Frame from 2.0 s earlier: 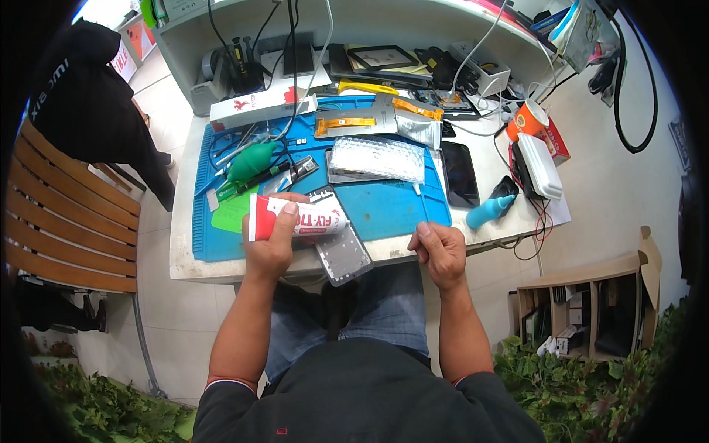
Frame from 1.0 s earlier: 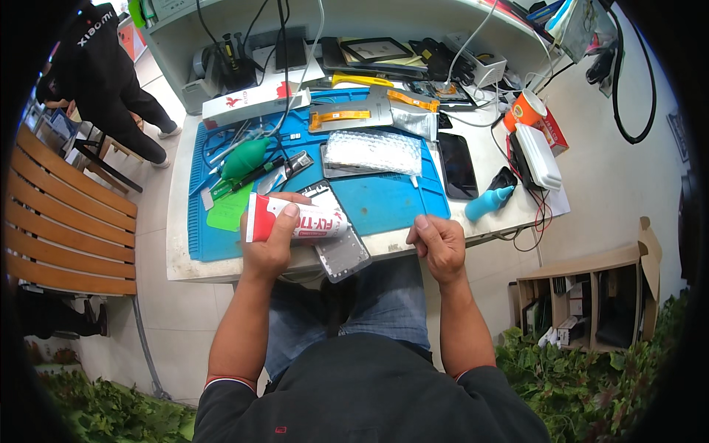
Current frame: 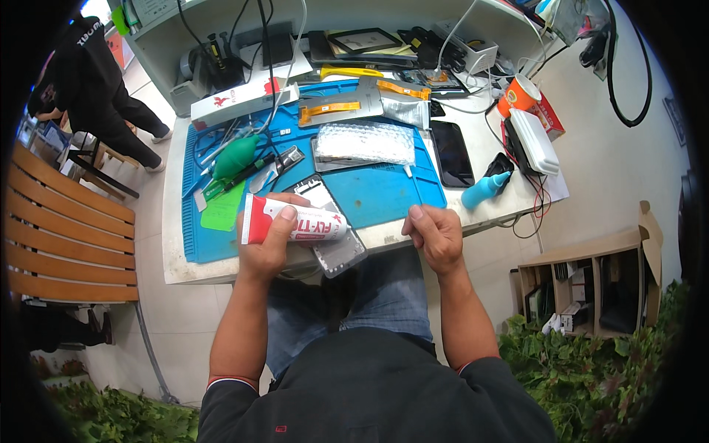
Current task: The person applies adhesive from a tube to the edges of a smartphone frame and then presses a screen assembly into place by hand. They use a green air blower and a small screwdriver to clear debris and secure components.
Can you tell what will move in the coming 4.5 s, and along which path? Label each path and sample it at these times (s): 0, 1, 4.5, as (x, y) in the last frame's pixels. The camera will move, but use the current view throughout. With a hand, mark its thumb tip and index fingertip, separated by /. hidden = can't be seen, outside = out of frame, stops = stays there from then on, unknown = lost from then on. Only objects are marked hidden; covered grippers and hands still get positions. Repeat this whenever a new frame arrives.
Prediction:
red and white adhesive tube: (294, 223) (298, 227) (307, 236)
left hand: (289, 209)/(302, 203) (294, 214)/(309, 209) (304, 224)/(320, 219)

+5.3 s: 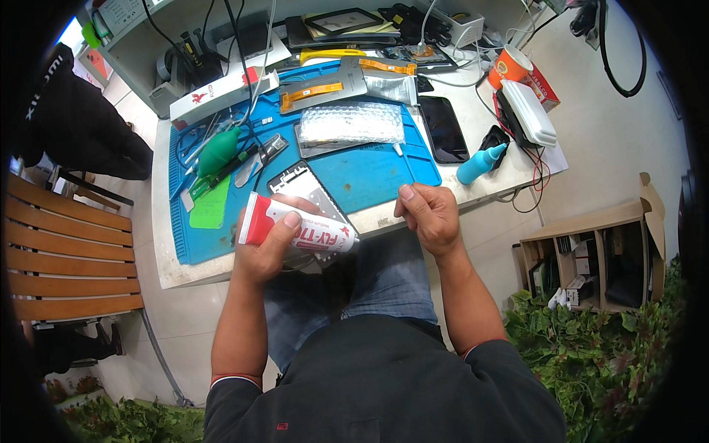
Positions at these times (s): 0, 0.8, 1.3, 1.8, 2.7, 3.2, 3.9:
red and white adhesive tube: (297, 228) (293, 230) (291, 230) (289, 230) (270, 219) (182, 226) (194, 243)
left hand: (294, 216)/(311, 211) (288, 218)/(304, 211) (285, 219)/(302, 212) (284, 220)/(300, 213) (240, 201)/(272, 193) (170, 223)/(182, 201) (174, 244)/(186, 236)

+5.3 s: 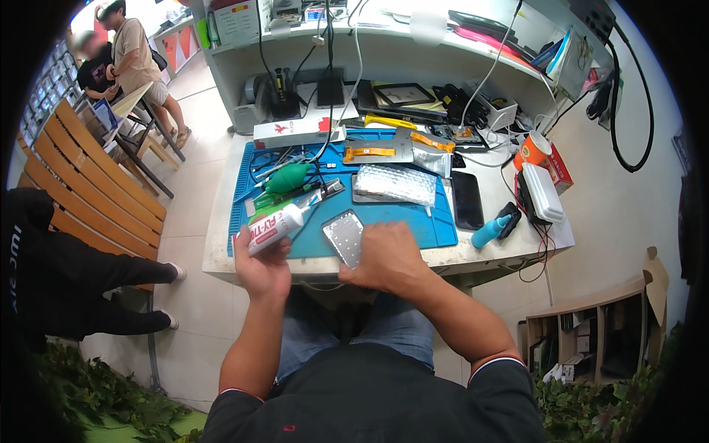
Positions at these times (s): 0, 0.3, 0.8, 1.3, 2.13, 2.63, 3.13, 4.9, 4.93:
red and white adhesive tube: (271, 228) (281, 222) (291, 219) (293, 214) (305, 217) stops
left hand: (240, 227)/(261, 215) (257, 220)/(275, 205) (270, 211)/(287, 201) (276, 204)/(289, 196) (301, 205)/(309, 200) (303, 208)/(311, 201) stops
right hand: (345, 266)/(374, 248) (339, 271)/(375, 246) (385, 294)/(388, 252) (354, 289)/(369, 258) (398, 254)/(416, 264) stops

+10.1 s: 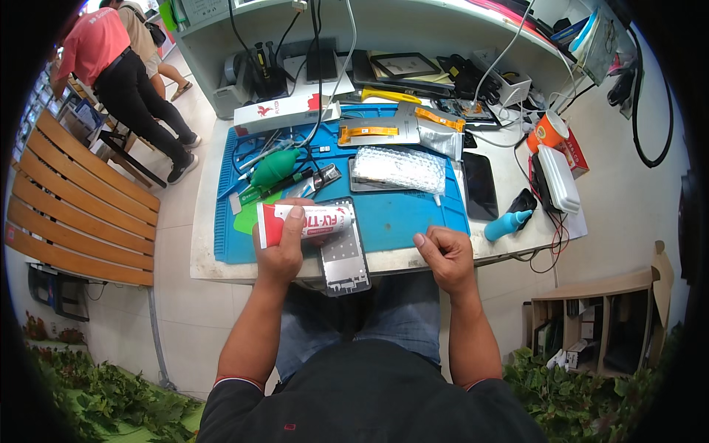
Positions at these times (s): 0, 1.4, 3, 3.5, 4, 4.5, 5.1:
red and white adhesive tube: (304, 221) (306, 228) (308, 235) (309, 237) (309, 240) (310, 242) (312, 246)
left hand: (296, 208)/(310, 205) (297, 212)/(312, 209) (304, 220)/(317, 219) (305, 223)/(318, 222) (307, 226)/(320, 225) (308, 230)/(321, 229) (309, 233)/(324, 233)

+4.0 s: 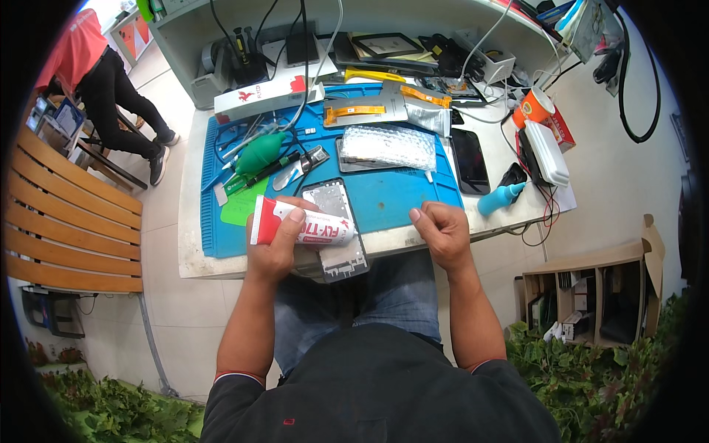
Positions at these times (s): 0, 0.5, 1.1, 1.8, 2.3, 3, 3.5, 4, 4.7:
red and white adhesive tube: (301, 226) (303, 228) (305, 231) (306, 235) (307, 238) stops
left hand: (298, 211)/(311, 209) (300, 215)/(313, 213) (301, 218)/(316, 217) (303, 221)/(318, 221) (305, 225)/(319, 224) (309, 228)/(323, 227) unknown

